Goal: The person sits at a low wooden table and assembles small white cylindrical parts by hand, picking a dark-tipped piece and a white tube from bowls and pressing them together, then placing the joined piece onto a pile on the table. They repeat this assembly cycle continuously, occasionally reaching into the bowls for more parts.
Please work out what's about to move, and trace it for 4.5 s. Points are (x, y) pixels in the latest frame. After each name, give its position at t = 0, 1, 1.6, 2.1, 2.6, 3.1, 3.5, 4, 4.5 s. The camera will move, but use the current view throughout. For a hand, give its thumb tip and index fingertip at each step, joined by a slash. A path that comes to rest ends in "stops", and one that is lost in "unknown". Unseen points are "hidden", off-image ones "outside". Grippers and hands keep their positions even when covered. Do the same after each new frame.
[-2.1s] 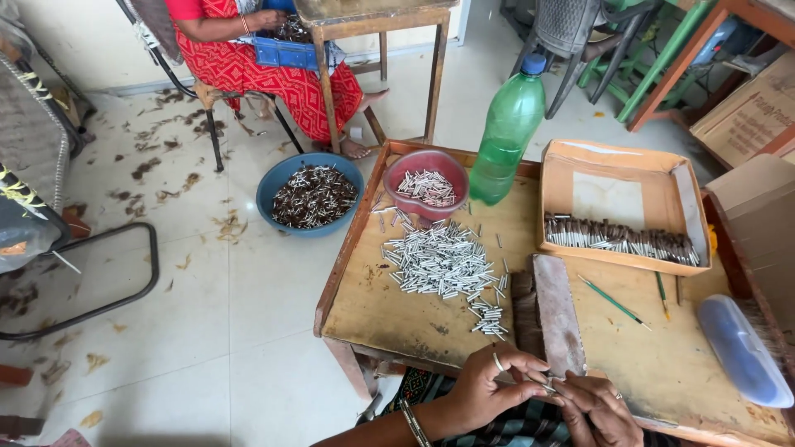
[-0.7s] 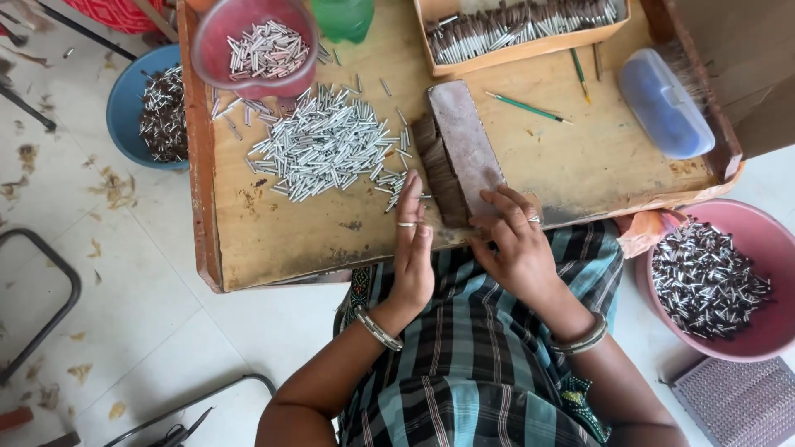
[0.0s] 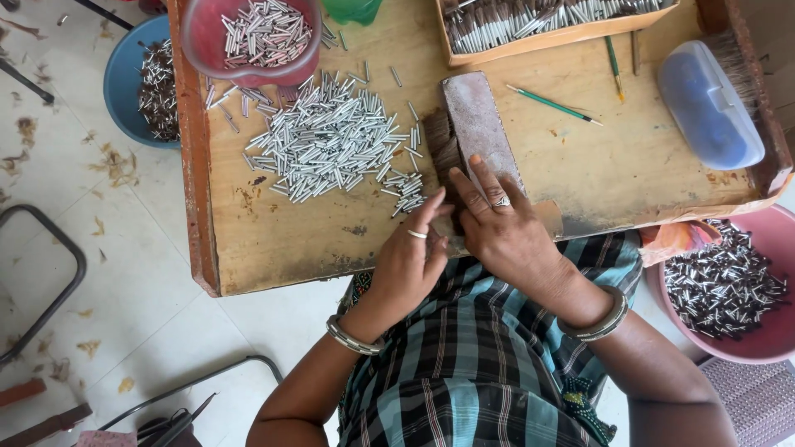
small white metal tube: hidden hidden hidden hidden hidden hidden hidden (321, 178) (438, 200)
tuft of brown bristles: hidden (493, 259) (484, 235) (489, 238) (510, 227) (531, 216) (535, 201) (534, 194) (533, 186)
left hand: (445, 240)/(437, 188) (486, 270)/(489, 256) (470, 242)/(477, 239) (369, 177)/(362, 175) (366, 174)/(359, 169) (373, 172)/(377, 161) (387, 181)/(390, 177) (314, 183)/(318, 175) (424, 208)/(432, 203)
right hand: (470, 221)/(469, 202) (492, 276)/(481, 264) (482, 245)/(488, 242) (496, 243)/(493, 239) (591, 304)/(586, 306) (550, 239)/(543, 239) (548, 222)/(545, 222) unknown

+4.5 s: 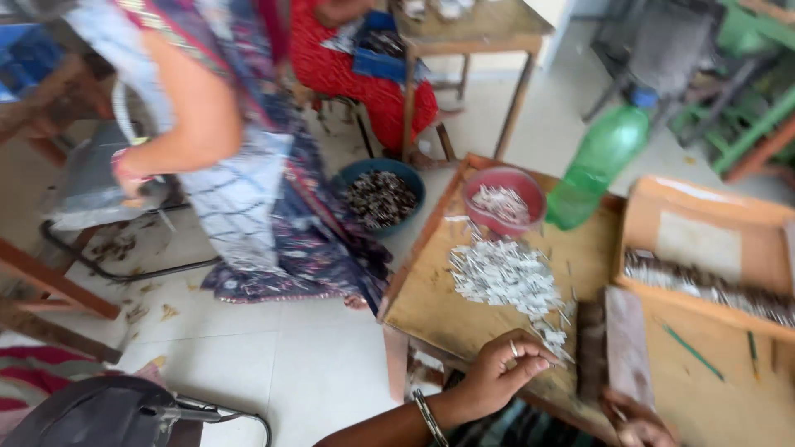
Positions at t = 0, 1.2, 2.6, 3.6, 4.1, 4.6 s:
small white metal tube: (555, 361) (571, 429) hidden hidden hidden hidden
tuft of brown bristles: (617, 411) (579, 439) hidden hidden hidden hidden
tuft of brown bristles: hidden hidden hidden hidden outside (567, 413)
left hand: (541, 361)/(549, 362) (559, 425)/(568, 414) (556, 398)/(555, 358) (546, 417)/(574, 365) outside/(594, 435) (558, 416)/(565, 423)
right hand: (620, 439)/(615, 436) outside/(580, 437) (567, 426)/(581, 416) (560, 421)/(560, 391) outside (566, 431)/(578, 421)

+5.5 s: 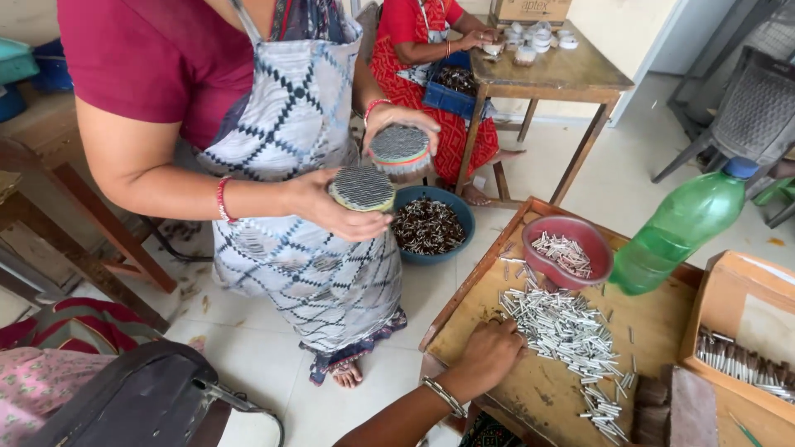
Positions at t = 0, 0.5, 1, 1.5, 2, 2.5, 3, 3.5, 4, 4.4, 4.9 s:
small white metal tube: hidden hidden (604, 441) outside outside outside outside outside outside hidden hidden
left hand: (528, 348)/(518, 346) (578, 422)/(588, 418) (586, 436)/(600, 432) outside outside outside outside outside outside outside/(593, 437) outside/(570, 402)

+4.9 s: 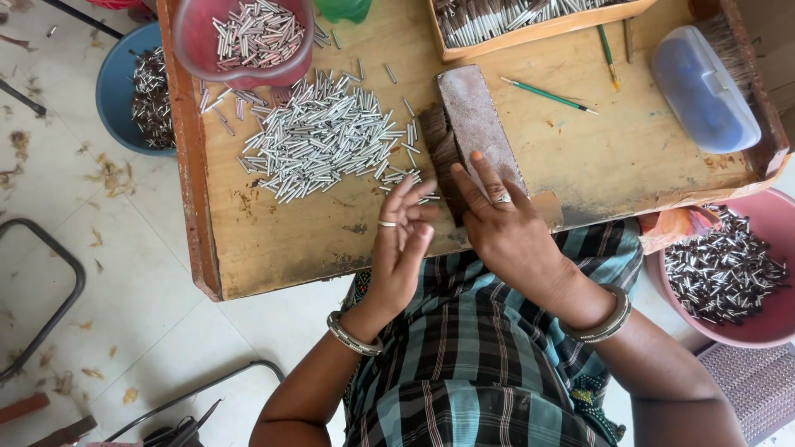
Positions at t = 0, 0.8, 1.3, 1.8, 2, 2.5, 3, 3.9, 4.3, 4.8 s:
small white metal tube: hidden hidden hidden hidden hidden (456, 246) (480, 261) (489, 276) (493, 279) (464, 226)
tuft of brown bristles: hidden (495, 222) (481, 237) (477, 245) (480, 242) (472, 245) (491, 261) (507, 279) (504, 280) (482, 229)
left hand: (420, 226)/(404, 174) (475, 240)/(474, 179) (473, 246)/(475, 240) (461, 242)/(461, 234) (360, 189)/(353, 183) (447, 248)/(455, 238) (472, 265)/(482, 252) (481, 282)/(472, 247) (487, 284)/(477, 253) (458, 233)/(453, 208)
right hand: (473, 221)/(473, 209) (503, 235)/(505, 226) (484, 276)/(484, 236) (477, 246)/(483, 242) (480, 237)/(484, 233) (483, 248)/(484, 246) (492, 265)/(499, 258) (499, 289)/(504, 270) (500, 282)/(505, 270) (486, 254)/(491, 233)

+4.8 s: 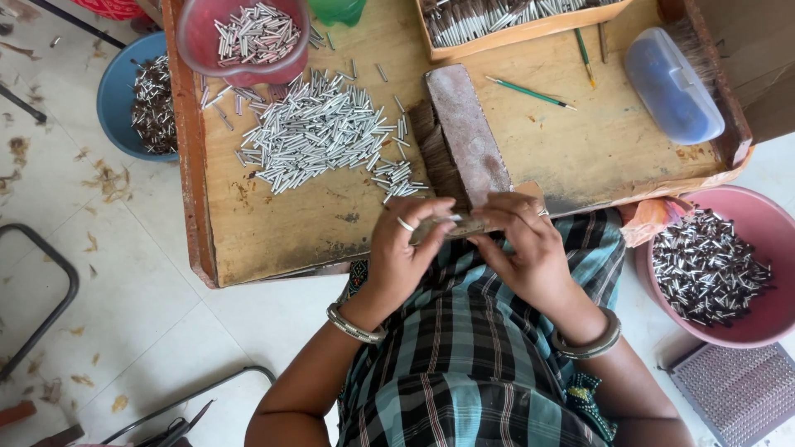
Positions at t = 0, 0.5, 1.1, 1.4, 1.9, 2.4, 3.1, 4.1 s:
tuft of brown bristles: hidden hidden hidden (474, 216) (472, 224) (463, 229) (466, 226) hidden
left hand: (448, 225)/(442, 199) (415, 218)/(413, 170) (452, 225)/(445, 162) (460, 229)/(451, 164) (460, 227)/(464, 223) (452, 237)/(456, 233) (437, 225)/(441, 219) (471, 258)/(477, 243)
right hand: (474, 242)/(478, 221) (466, 214)/(466, 206) (460, 221)/(454, 200) (482, 222)/(482, 211) (476, 258)/(472, 225) (460, 233)/(465, 227) (479, 234)/(479, 230) (484, 266)/(487, 251)

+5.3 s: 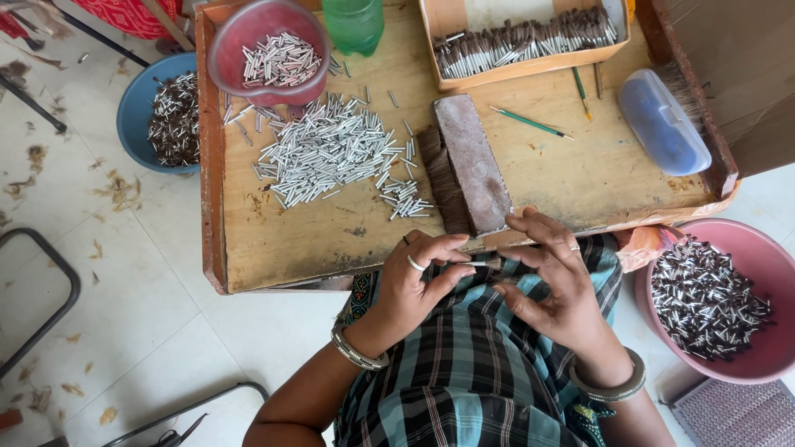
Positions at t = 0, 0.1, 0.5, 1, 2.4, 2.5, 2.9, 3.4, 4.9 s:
small white metal tube: (476, 263) (480, 265) (490, 264) (493, 267) hidden hidden hidden hidden hidden
tuft of brown bristles: hidden hidden hidden hidden hidden hidden hidden (477, 246) (455, 251)
left hand: (472, 272)/(464, 237) (476, 273)/(470, 239) (481, 272)/(478, 240) (485, 275)/(480, 244) (421, 235)/(405, 191) (433, 240)/(417, 193) (451, 245)/(447, 185) (470, 261)/(472, 210) (420, 243)/(421, 238)
right hand: (500, 286)/(503, 257) (495, 286)/(501, 253) (503, 270)/(502, 258) (502, 272)/(503, 260) (463, 234)/(463, 227) (465, 232)/(468, 226) (458, 245)/(448, 216) (492, 252)/(491, 242) (466, 257)/(468, 253)

